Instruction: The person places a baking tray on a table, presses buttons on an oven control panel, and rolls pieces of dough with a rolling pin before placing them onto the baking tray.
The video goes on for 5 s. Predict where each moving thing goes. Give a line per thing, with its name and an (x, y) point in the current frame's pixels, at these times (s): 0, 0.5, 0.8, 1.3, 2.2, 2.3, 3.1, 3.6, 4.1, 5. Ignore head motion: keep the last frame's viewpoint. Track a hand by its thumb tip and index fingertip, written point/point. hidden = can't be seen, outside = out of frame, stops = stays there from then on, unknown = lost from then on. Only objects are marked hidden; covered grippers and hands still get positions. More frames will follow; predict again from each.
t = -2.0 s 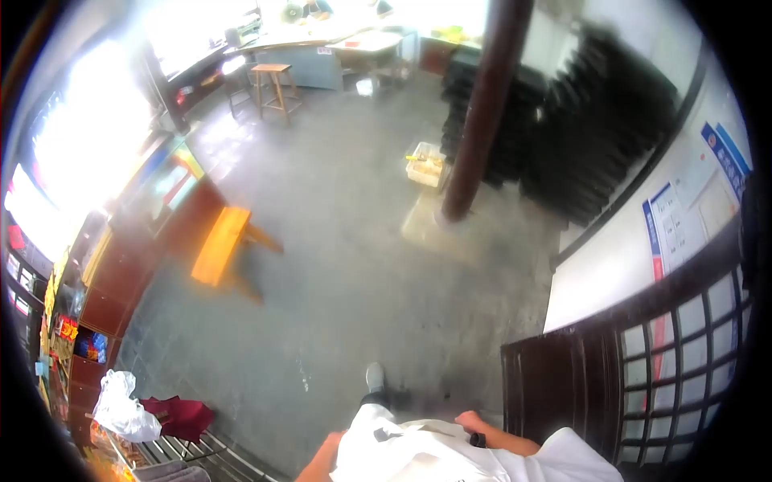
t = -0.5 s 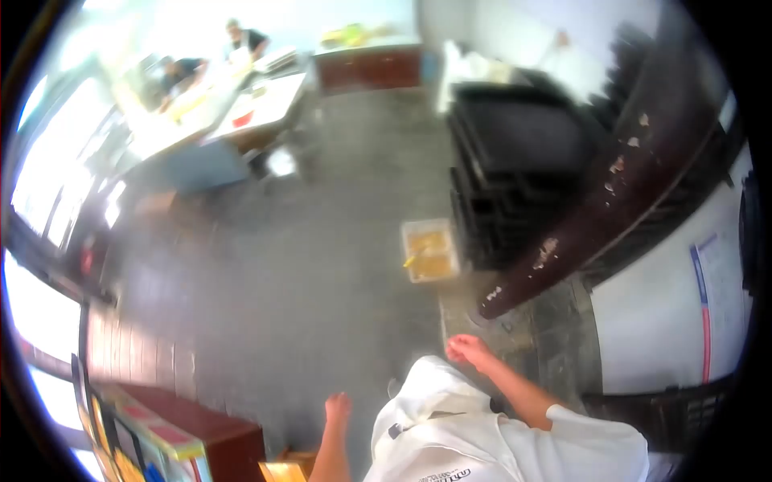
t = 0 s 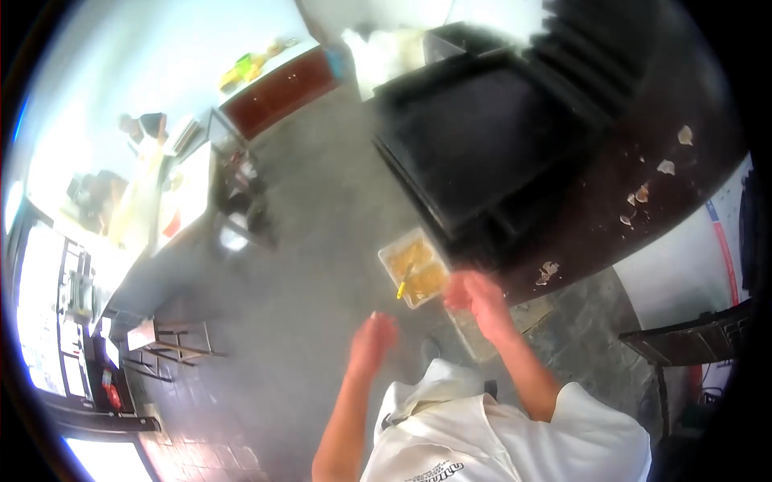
black baking tray: (480, 142) (471, 137) (474, 135) (456, 128) (169, 212) (154, 220) (124, 224) stops
left hand: (373, 316)/(387, 317) (390, 171)/(410, 182) (405, 139)/(417, 146) (388, 125)/(392, 128) (165, 253)/(168, 255) (153, 258)/(156, 258) (130, 257)/(132, 256) (133, 257)/(135, 256) (137, 258)/(143, 256) (186, 328)/(191, 328)
right hand: (468, 278)/(453, 279) (474, 218)/(458, 223) (479, 203)/(460, 206) (492, 171)/(486, 168) (182, 205)/(188, 206) (168, 210)/(174, 211) (138, 217)/(143, 221) (135, 231)/(138, 231) (141, 233)/(143, 230) (146, 231)/(147, 228)

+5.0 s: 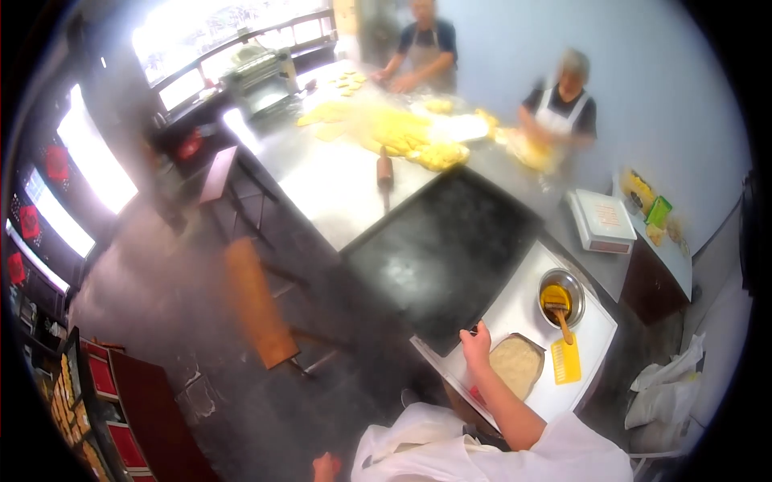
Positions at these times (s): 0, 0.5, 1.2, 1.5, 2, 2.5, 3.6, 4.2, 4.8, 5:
black baking tray: (444, 253) (402, 305) hidden hidden hidden hidden hidden hidden hidden hidden
left hand: (327, 449)/(332, 453) outside outside outside outside unknown
right hand: (462, 329)/(467, 320) (362, 419)/(372, 404) (314, 457)/(317, 454) outside outside outside unknown

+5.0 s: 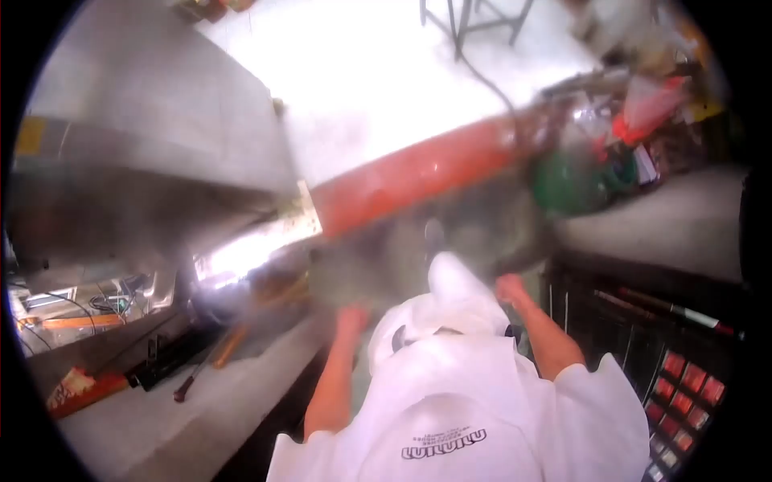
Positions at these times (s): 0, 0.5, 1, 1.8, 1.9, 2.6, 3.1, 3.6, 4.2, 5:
left hand: (362, 307)/(363, 305) (344, 232)/(346, 235) (295, 50)/(296, 53) (288, 27)/(290, 30) (279, 22)/(282, 26) (251, 9)/(252, 15) (177, 31)/(178, 33) (178, 40)/(177, 40) (177, 42)/(178, 41) (231, 14)/(238, 17)
right hand: (496, 287)/(496, 286) (441, 83)/(443, 87) (421, 47)/(423, 52) outside outside outside outside outside/(218, 1) (209, 8)/(212, 11) (196, 17)/(199, 17)

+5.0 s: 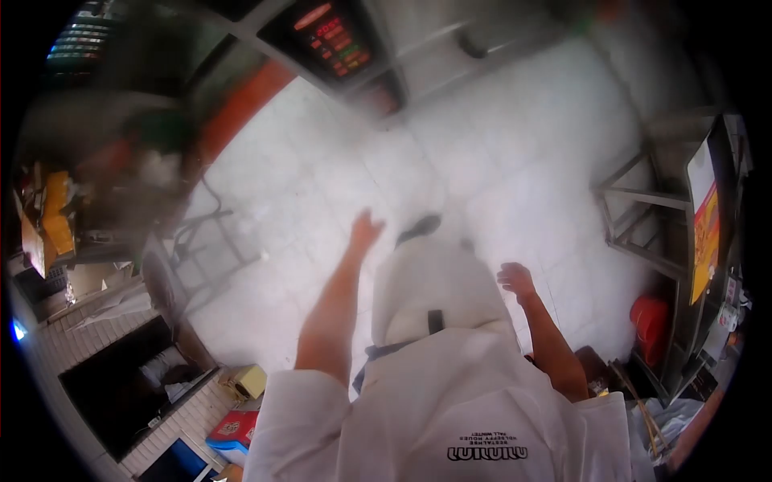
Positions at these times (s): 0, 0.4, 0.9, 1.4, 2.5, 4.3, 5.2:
left hand: (382, 220)/(363, 207) (377, 331)/(372, 334) (368, 319)/(365, 312) (338, 314)/(338, 304) (259, 269)/(260, 269) (161, 57)/(162, 59) outside
right hand: (507, 268)/(501, 265) (514, 288)/(515, 292) (455, 293)/(457, 288) (409, 303)/(410, 293) (302, 203)/(310, 201) (204, 18)/(205, 19) outside

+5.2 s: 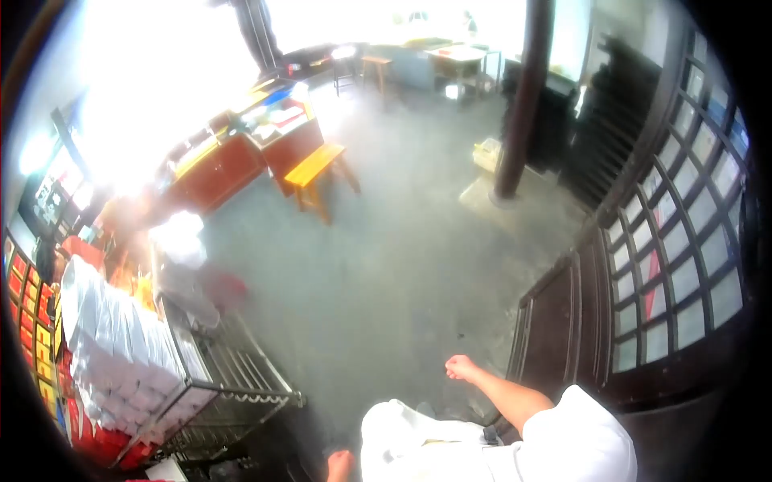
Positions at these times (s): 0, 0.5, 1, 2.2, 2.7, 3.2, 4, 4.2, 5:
left hand: (348, 450)/(351, 451) (310, 320)/(309, 324) (340, 218)/(338, 223) (368, 110)/(368, 113) (358, 102)/(358, 103) (355, 76)/(355, 78) (339, 77)/(339, 77) (335, 73)/(335, 73) (333, 65)/(333, 65)
right hand: (445, 365)/(445, 366) (442, 365)/(445, 367) (419, 263)/(421, 268) (420, 129)/(418, 132) (409, 82)/(409, 83) (396, 95)/(396, 96) (372, 69)/(372, 70) (373, 74)/(374, 74) (369, 51)/(372, 51)

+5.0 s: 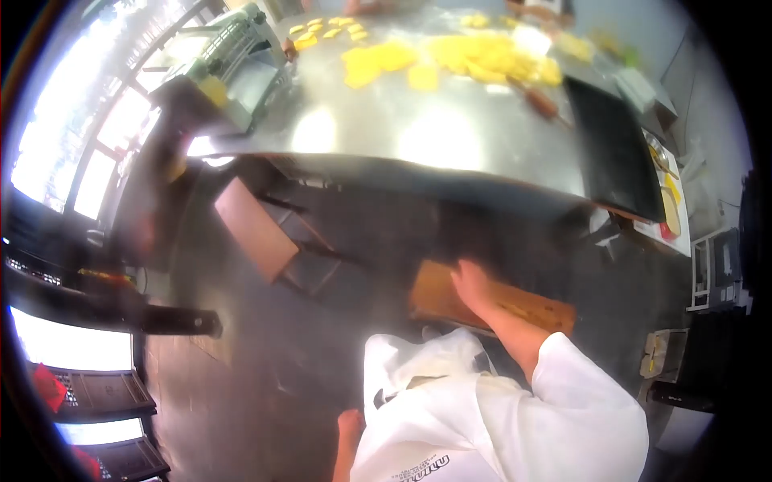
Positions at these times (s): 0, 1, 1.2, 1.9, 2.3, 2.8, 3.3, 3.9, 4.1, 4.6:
wooden rolling pin: (542, 102) (542, 102) (542, 102) (537, 104) (538, 114) (537, 108) (536, 106) (536, 106) (534, 110) (533, 123)
flat square piece of yellow dough: (423, 77) (423, 77) (423, 77) (423, 77) (426, 73) (470, 101) (473, 112) (473, 110) (474, 106) (469, 113)
left hand: (358, 409)/(360, 411) (322, 235)/(325, 234) (337, 209)/(341, 206) (425, 65)/(425, 61) (431, 64)/(426, 62) (465, 105)/(470, 94) (479, 106)/(483, 97) (477, 103)/(483, 93) (480, 109)/(482, 88) (491, 129)/(483, 105)
right hand: (454, 275)/(460, 263) (438, 258)/(449, 265) (437, 258)/(447, 265) (537, 101)/(547, 89) (536, 110)/(547, 97) (534, 105)/(546, 91) (535, 104)/(546, 91) (536, 105)/(546, 92) (535, 110)/(545, 97) (527, 121)/(543, 110)

